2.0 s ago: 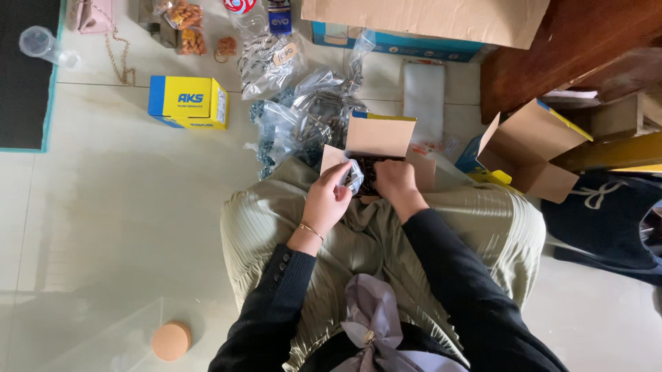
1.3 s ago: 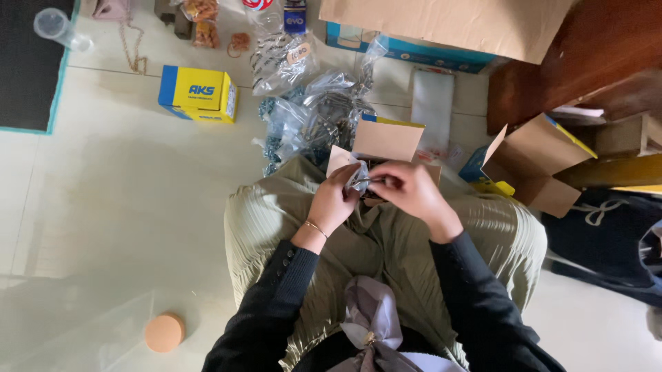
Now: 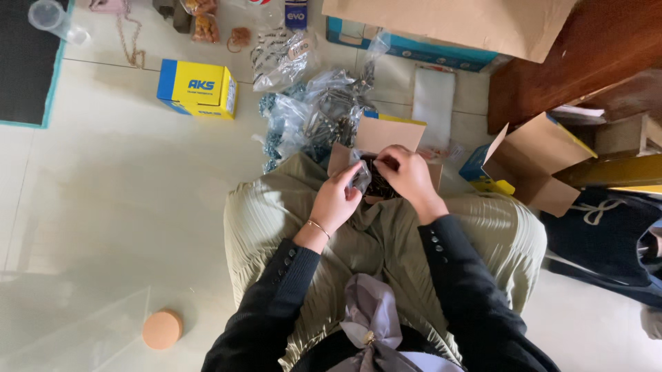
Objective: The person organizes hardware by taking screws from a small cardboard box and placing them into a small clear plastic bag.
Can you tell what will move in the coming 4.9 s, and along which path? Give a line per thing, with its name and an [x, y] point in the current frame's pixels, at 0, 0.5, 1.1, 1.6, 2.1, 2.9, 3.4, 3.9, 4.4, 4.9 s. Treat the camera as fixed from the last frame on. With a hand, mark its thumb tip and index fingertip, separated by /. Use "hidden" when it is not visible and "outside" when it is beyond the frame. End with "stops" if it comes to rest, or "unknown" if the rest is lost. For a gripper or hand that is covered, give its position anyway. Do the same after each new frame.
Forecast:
left hand: [355, 190]/[364, 163] [360, 201]/[378, 181] [351, 191]/[361, 163] stops
right hand: [379, 160]/[379, 155] [359, 143]/[356, 129] [386, 174]/[387, 176] [391, 171]/[388, 174] [385, 164]/[386, 160] [383, 171]/[381, 174] [384, 164]/[387, 152] [385, 179]/[386, 170] [388, 163]/[389, 158] [366, 189]/[371, 181]

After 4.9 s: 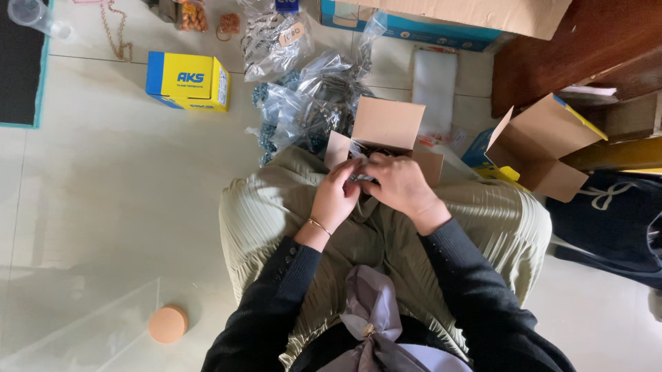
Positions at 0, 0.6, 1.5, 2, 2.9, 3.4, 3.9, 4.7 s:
left hand: [353, 182]/[360, 160] [353, 182]/[366, 155] [352, 185]/[362, 157] [354, 184]/[365, 156] [346, 180]/[353, 153] [353, 182]/[361, 155] [349, 182]/[357, 154] [344, 180]/[354, 186]
right hand: [363, 183]/[368, 176] [380, 169]/[382, 171] [397, 165]/[393, 157] [371, 169]/[370, 159] [390, 174]/[385, 172] [375, 178]/[370, 172] [381, 172]/[379, 169] [382, 171]/[385, 167]

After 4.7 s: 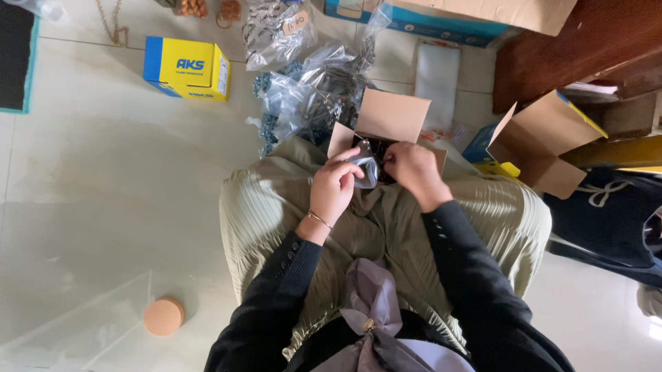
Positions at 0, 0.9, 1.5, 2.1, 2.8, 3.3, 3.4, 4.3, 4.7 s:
small clear plastic bag with screws: [365, 170] [366, 165] [379, 170] [370, 165] [369, 172] [367, 162] [372, 160] [363, 157] [370, 160]
metal screw: hidden hidden hidden hidden hidden [403, 144] [395, 155] hidden hidden
left hand: [348, 171]/[358, 177] [351, 168]/[365, 158] [372, 177]/[388, 154] [353, 167]/[363, 142] [355, 169]/[363, 137] [353, 167]/[358, 132] [357, 167]/[361, 129] [350, 165]/[345, 122] [355, 167]/[350, 127]
right hand: [385, 163]/[388, 159] [390, 168]/[392, 173] [391, 170]/[391, 167] [381, 154]/[383, 162] [383, 158]/[384, 165] [413, 149]/[415, 146] [413, 159]/[411, 154] [400, 156]/[404, 149] [378, 171]/[376, 150]

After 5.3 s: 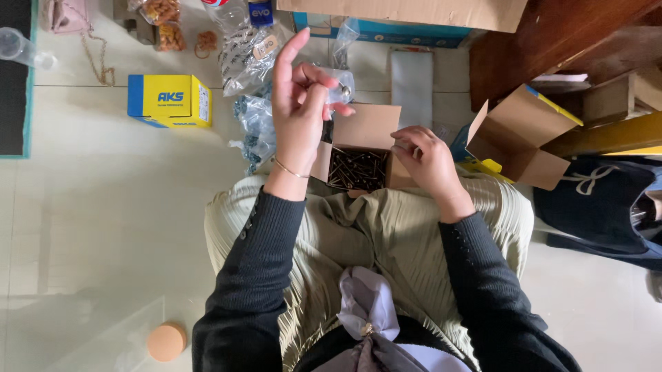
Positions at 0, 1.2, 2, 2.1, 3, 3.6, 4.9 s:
small clear plastic bag with screws: [337, 88] [345, 180] [342, 171] stops
left hand: [324, 87]/[305, 33] [333, 166]/[336, 162] [336, 166]/[331, 166] [330, 166]/[336, 166] [330, 166]/[337, 155] [331, 165]/[338, 152] [330, 164]/[336, 149]
right hand: [395, 149]/[393, 138] [367, 171]/[367, 177] [360, 166]/[367, 171] [361, 176]/[369, 173] [355, 158]/[349, 145] [383, 151]/[397, 141] [359, 167]/[353, 165]

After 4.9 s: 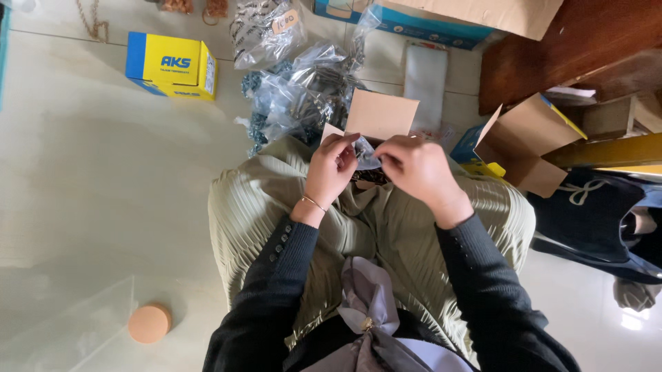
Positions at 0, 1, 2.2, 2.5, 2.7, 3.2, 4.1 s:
small clear plastic bag with screws: [365, 155] [364, 155] [374, 141] [347, 76] [299, 126] [299, 126] hidden
left hand: [350, 152]/[359, 138] [346, 155]/[348, 153] [363, 110]/[376, 99] [312, 68]/[320, 56] [300, 130]/[293, 111] [320, 168]/[332, 159] [276, 210]/[228, 186]
right hand: [382, 157]/[377, 155] [372, 165]/[377, 172] [403, 220]/[402, 204] [409, 225]/[406, 212] [421, 250]/[417, 238] [436, 341]/[436, 332] [499, 208]/[503, 195]

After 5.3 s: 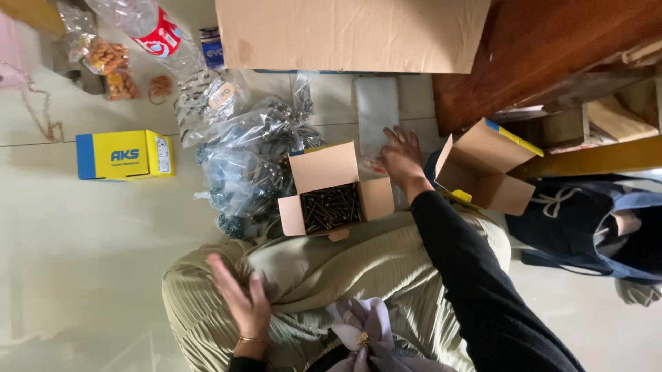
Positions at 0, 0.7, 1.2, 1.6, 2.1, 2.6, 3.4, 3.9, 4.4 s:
small clear plastic bag: hidden [378, 121] [378, 133] [380, 257] [334, 263] [330, 276] [319, 224] [321, 220] [330, 224]
left hand: [252, 272]/[213, 256] [256, 278]/[221, 262] [263, 269]/[228, 252] [372, 318]/[333, 252] [323, 285]/[312, 288] [318, 279]/[316, 289] [310, 233]/[318, 214] [312, 230]/[318, 209] [320, 232]/[327, 215]
right hand: [374, 162]/[385, 162] [375, 162]/[378, 153] [382, 155]/[385, 152] [421, 295]/[394, 278] [379, 239]/[389, 230] [346, 264]/[364, 275] [336, 212]/[334, 206] [336, 227]/[338, 218] [340, 241]/[338, 230]

